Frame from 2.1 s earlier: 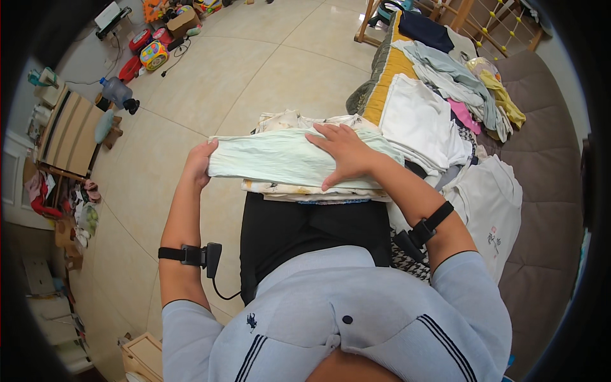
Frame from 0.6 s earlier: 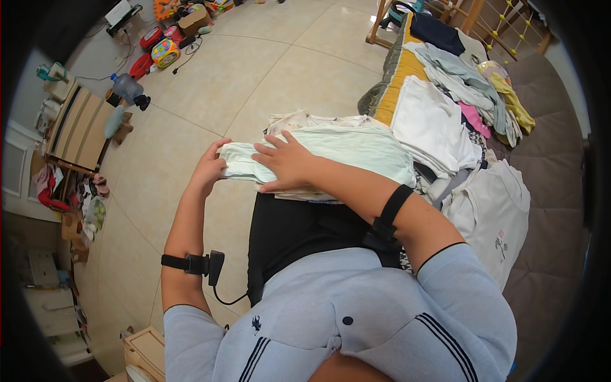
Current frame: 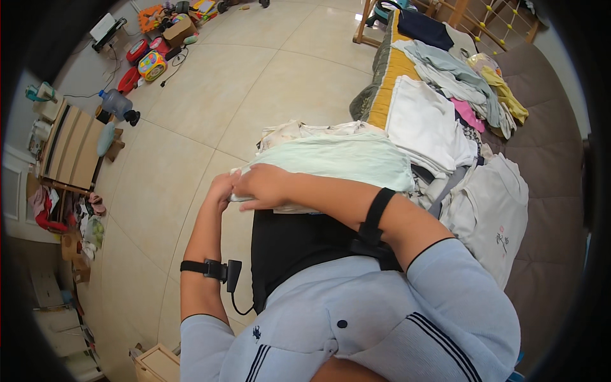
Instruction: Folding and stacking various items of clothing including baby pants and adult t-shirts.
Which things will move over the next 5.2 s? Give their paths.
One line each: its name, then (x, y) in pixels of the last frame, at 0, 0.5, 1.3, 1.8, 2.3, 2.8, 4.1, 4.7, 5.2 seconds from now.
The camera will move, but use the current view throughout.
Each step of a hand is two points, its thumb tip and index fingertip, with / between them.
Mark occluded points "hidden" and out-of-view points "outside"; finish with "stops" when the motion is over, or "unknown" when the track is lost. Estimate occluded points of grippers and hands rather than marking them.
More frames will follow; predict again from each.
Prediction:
pale mint baby pants: (327, 163) (309, 162) (375, 173) (359, 183) (347, 176) (347, 168) (396, 139) (245, 151) (312, 159)
left hand: (240, 171)/(244, 178) (212, 133)/(220, 135) (400, 133)/(398, 137) (398, 171)/(395, 158) (325, 131)/(330, 122) (318, 141)/(312, 141) (382, 151)/(382, 99) (283, 120)/(280, 79) (268, 142)/(250, 118)
right hand: (247, 214)/(238, 194) (307, 189)/(320, 138) (299, 210)/(307, 189) (304, 230)/(308, 204) (351, 180)/(344, 174) (350, 188)/(360, 149) (431, 148)/(418, 146) (330, 100)/(294, 115) (352, 153)/(344, 150)

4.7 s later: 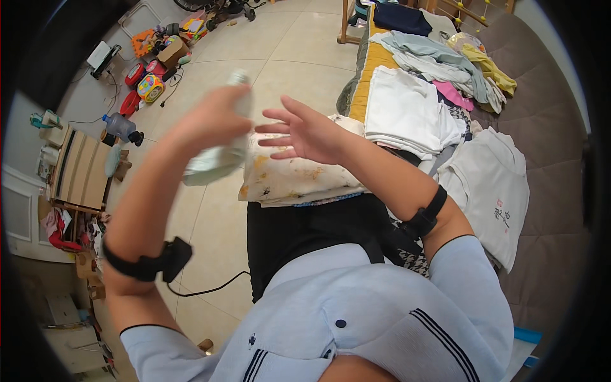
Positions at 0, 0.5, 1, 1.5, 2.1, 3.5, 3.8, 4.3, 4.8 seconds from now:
pale mint baby pants: (220, 153) (291, 157) (285, 158) (286, 156) (311, 157) (321, 160) (320, 161) stops
left hand: (245, 122)/(243, 89) (249, 146)/(232, 127) (243, 167)/(226, 135) (255, 157)/(258, 152) (314, 122)/(307, 109) (343, 121)/(337, 122) stops
right hand: (283, 98)/(263, 117) (327, 145)/(321, 144) (325, 144)/(307, 138) (328, 138)/(319, 136) (359, 170)/(364, 146) (364, 179)/(366, 176) (362, 188)/(366, 186) (355, 178)/(362, 161) (356, 163)/(359, 159)

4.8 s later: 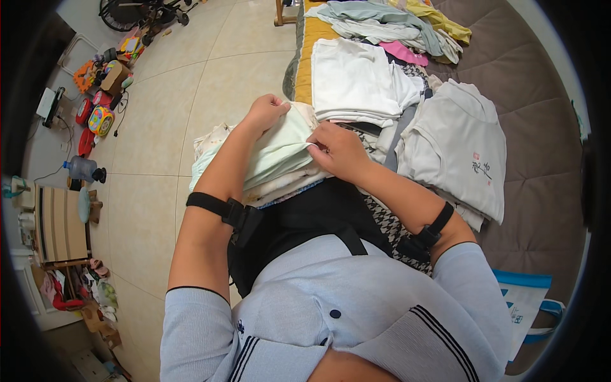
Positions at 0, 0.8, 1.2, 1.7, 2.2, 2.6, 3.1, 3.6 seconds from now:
right hand: (312, 149)/(314, 144) (313, 157)/(309, 150) (316, 159)/(320, 155) (310, 158)/(314, 155) (319, 156)/(321, 151) (318, 162)/(320, 151) (318, 166)/(319, 159) (317, 162)/(317, 147)

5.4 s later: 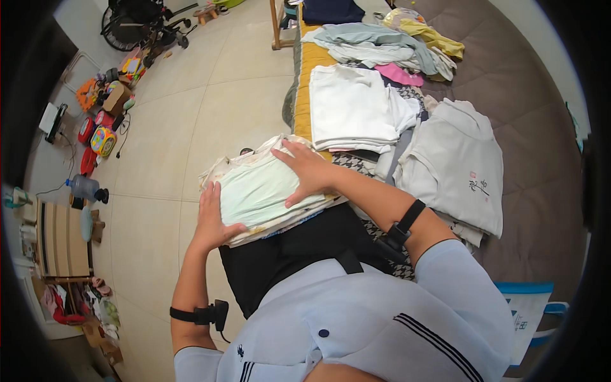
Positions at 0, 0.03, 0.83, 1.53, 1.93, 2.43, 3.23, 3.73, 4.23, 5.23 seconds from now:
pale mint baby pants: (260, 189) (260, 188) (268, 185) (259, 194) (255, 195) (243, 200) (248, 201) (264, 193) (277, 185) (277, 185)
left hand: (245, 227)/(218, 182) (242, 227)/(216, 183) (254, 205)/(242, 169) (237, 216)/(236, 190) (246, 237)/(235, 192) (222, 230)/(218, 224) (235, 239)/(239, 215) (261, 218)/(250, 177) (257, 102)/(259, 93) (327, 137)/(346, 123)
right hand: (292, 204)/(277, 149) (292, 205)/(277, 149) (296, 208)/(274, 152) (295, 212)/(273, 177) (279, 203)/(273, 183) (261, 207)/(250, 186) (276, 226)/(246, 196) (281, 209)/(253, 175) (368, 36)/(366, 31) (432, 56)/(431, 59)

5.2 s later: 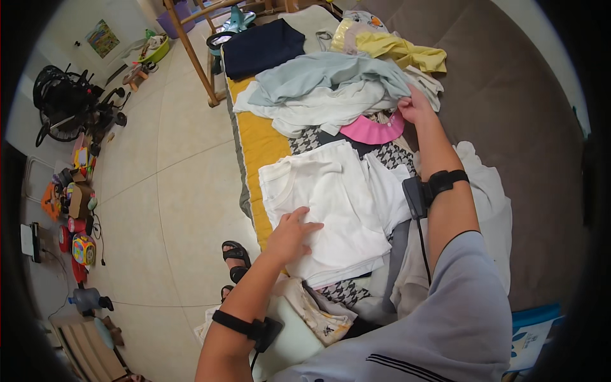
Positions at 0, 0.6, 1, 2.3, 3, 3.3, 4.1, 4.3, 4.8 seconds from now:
light blue t-shirt with heart print: (329, 73) (391, 268) hidden hidden (274, 345) (272, 341) (273, 344) (275, 340) (275, 378)
left hand: (304, 253)/(321, 227) (347, 311)/(277, 181) unknown

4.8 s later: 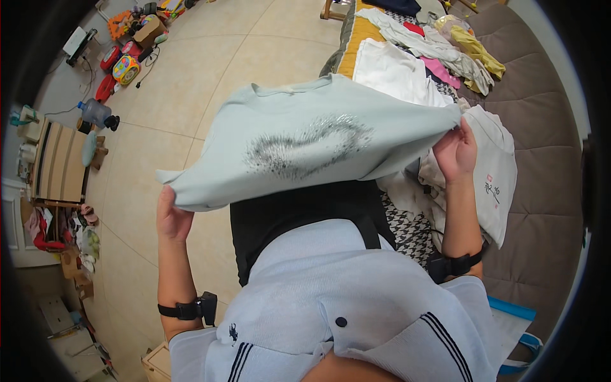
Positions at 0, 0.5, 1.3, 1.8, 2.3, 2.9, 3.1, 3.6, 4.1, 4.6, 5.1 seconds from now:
light blue t-shirt with heart print: (302, 141) (293, 151) (292, 152) (293, 151) (281, 23) (281, 28) outside (300, 137) (299, 139) (301, 148) (301, 150)
left hand: (165, 186)/(184, 171) (196, 199)/(205, 185) (201, 204)/(209, 196) (197, 202)/(204, 192) (70, 52)/(87, 41) (93, 0)/(101, 2) outside (204, 183)/(205, 173) (186, 170)/(182, 157) (188, 213)/(186, 200) (207, 209)/(205, 201)
right hand: (455, 121)/(441, 112) (388, 175)/(379, 175) (400, 156)/(392, 153) (380, 175)/(378, 163) (503, 5)/(506, 3) outside unknown

